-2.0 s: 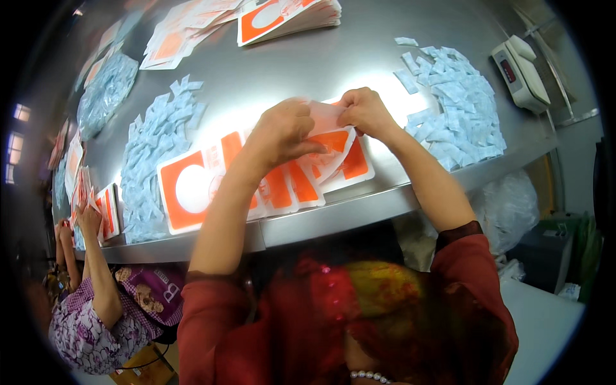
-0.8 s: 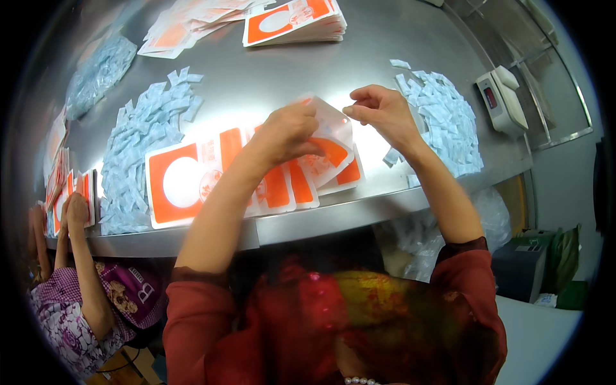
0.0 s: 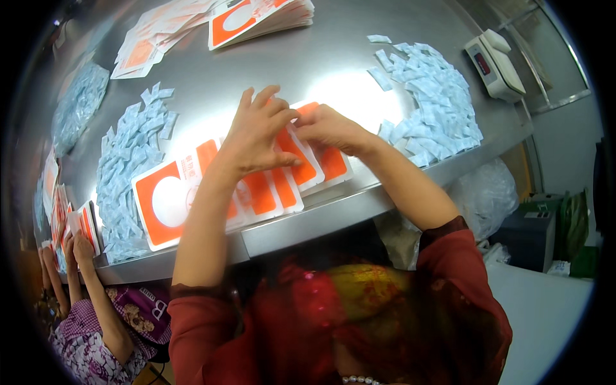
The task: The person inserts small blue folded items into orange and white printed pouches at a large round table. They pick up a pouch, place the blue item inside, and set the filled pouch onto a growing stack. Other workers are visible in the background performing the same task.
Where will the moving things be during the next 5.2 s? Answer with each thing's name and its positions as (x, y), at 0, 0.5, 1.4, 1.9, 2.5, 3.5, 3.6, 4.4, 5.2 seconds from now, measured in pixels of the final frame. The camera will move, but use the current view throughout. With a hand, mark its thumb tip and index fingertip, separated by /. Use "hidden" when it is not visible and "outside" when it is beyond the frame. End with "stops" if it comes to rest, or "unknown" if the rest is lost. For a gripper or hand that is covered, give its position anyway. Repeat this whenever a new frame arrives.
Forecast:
orange and white printed pouch: (300, 156) (293, 176) (293, 176) (293, 176) (293, 176) hidden hidden hidden hidden
orange and white printed pouch: (332, 161) (317, 145) (316, 150) (309, 158) (319, 160) (311, 158) (312, 159) (311, 157) (281, 176)
left hand: (298, 165)/(294, 119) (302, 165)/(278, 138) (302, 149)/(314, 123) (297, 136)/(297, 122) (305, 145)/(311, 138) (299, 166)/(273, 154) (299, 167)/(273, 155) (304, 170)/(276, 150) (308, 140)/(298, 133)
right hand: (300, 129)/(298, 135) (327, 122)/(334, 120) (309, 131)/(310, 133) (308, 145)/(316, 142) (321, 140)/(322, 137) (351, 117)/(360, 120) (362, 109)/(374, 114) (329, 114)/(339, 96) (284, 159)/(272, 153)

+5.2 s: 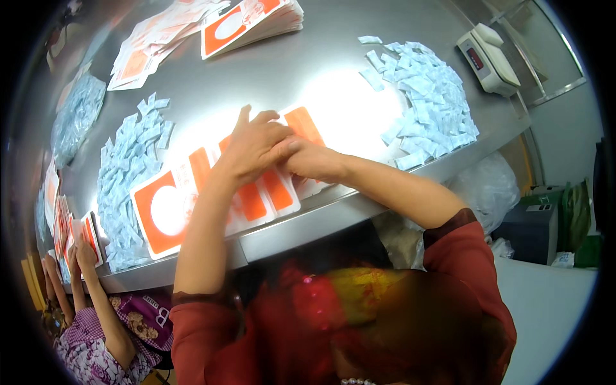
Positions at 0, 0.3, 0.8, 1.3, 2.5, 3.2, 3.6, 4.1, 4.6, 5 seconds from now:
orange and white printed pouch: (304, 130) (304, 130) (302, 148) (307, 154) (313, 148) (315, 150) (312, 149) (309, 154) (311, 142) (307, 160)
left hand: (301, 145)/(292, 138) (289, 145)/(277, 148) (278, 140)/(285, 116) (295, 128)/(294, 93) (279, 132)/(277, 123) (275, 134)/(273, 129) (274, 133)/(273, 127) (294, 146)/(303, 132) (287, 143)/(283, 139) (303, 169)/(291, 155)
right hand: (279, 164)/(268, 158) (328, 112)/(335, 122) (311, 126)/(308, 125) (308, 133)/(319, 138) (318, 106)/(328, 118) (330, 122)/(340, 132) (321, 139)/(330, 146) (304, 140)/(316, 146) (317, 112)/(326, 122) (316, 151)/(314, 149)

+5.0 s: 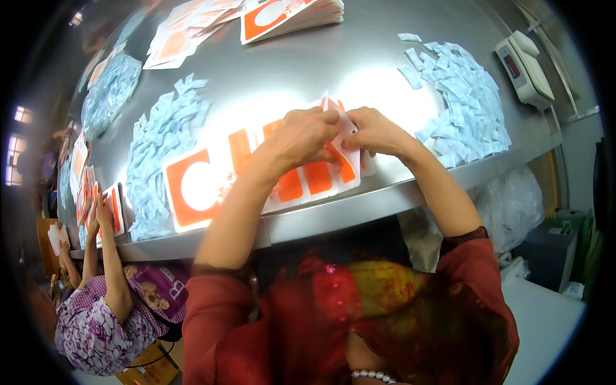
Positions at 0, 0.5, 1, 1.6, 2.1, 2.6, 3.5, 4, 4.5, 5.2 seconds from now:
orange and white printed pouch: (340, 149) (337, 147) (334, 148) (333, 148) (308, 161) (304, 168) (310, 175) stops
orange and white printed pouch: hidden hidden hidden hidden (336, 160) (330, 146) (334, 136) (334, 144) (337, 148) (327, 143)
small blue sachet: (425, 131) (425, 131) (362, 117) hidden hidden hidden hidden hidden hidden hidden
left hand: (335, 158)/(325, 143) (326, 151)/(306, 144) (328, 155)/(307, 143) (332, 157)/(327, 124) (333, 125)/(327, 110) (302, 135)/(293, 132) (314, 133)/(327, 117) (320, 133)/(318, 128) (321, 144)/(322, 132) (317, 150)/(293, 136)
right hand: (349, 141)/(348, 139) (413, 115)/(410, 105) (369, 126)/(375, 126) (347, 147)/(346, 122) (321, 161)/(309, 143) (342, 125)/(345, 135) (327, 132)/(335, 136) (340, 129)/(348, 136) (339, 134)/(348, 137) (350, 106)/(361, 112)

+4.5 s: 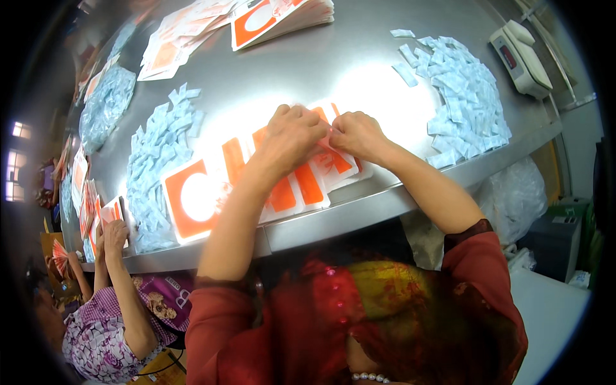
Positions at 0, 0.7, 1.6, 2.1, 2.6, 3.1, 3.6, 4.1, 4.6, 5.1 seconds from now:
orange and white printed pouch: (334, 152) (322, 147) (325, 145) (331, 147) (329, 152) (332, 155) stops
small blue sachet: (404, 74) (404, 74) (324, 117) hidden hidden hidden hidden hidden hidden hidden
left hand: (317, 149)/(317, 136) (313, 155)/(288, 143) (317, 157)/(292, 143) (329, 160)/(319, 139) (324, 162)/(331, 127) (328, 160)/(329, 127) (332, 161)/(331, 126) (334, 160)/(333, 130) (328, 158)/(329, 131) (326, 158)/(333, 133)
right hand: (335, 137)/(345, 140) (345, 108)/(356, 113) (331, 115)/(333, 107) (340, 136)/(335, 137) (334, 139)/(324, 138) (406, 58)/(407, 47) (390, 38)/(395, 26) (413, 62)/(419, 52) (394, 77)/(401, 73) (297, 6)/outside

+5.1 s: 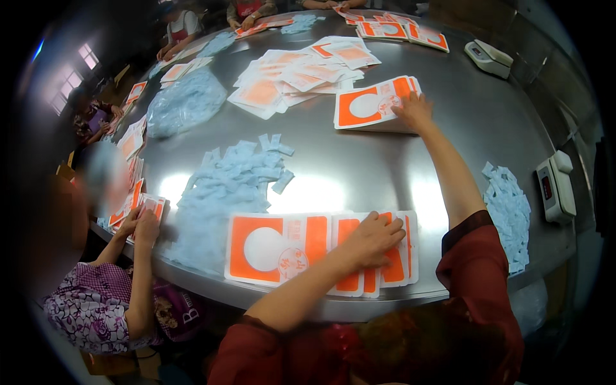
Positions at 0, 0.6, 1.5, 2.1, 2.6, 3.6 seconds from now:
left hand: (385, 256)/(398, 238) (385, 260)/(400, 234) (388, 257)/(400, 238) (401, 256)/(405, 224) (351, 194)/(346, 179) (310, 64)/(305, 67)
right hand: (396, 106)/(405, 91) (479, 153)/(491, 144) (387, 171)/(395, 179) (341, 74)/(347, 81) (347, 73)/(357, 79) (346, 68)/(346, 76)

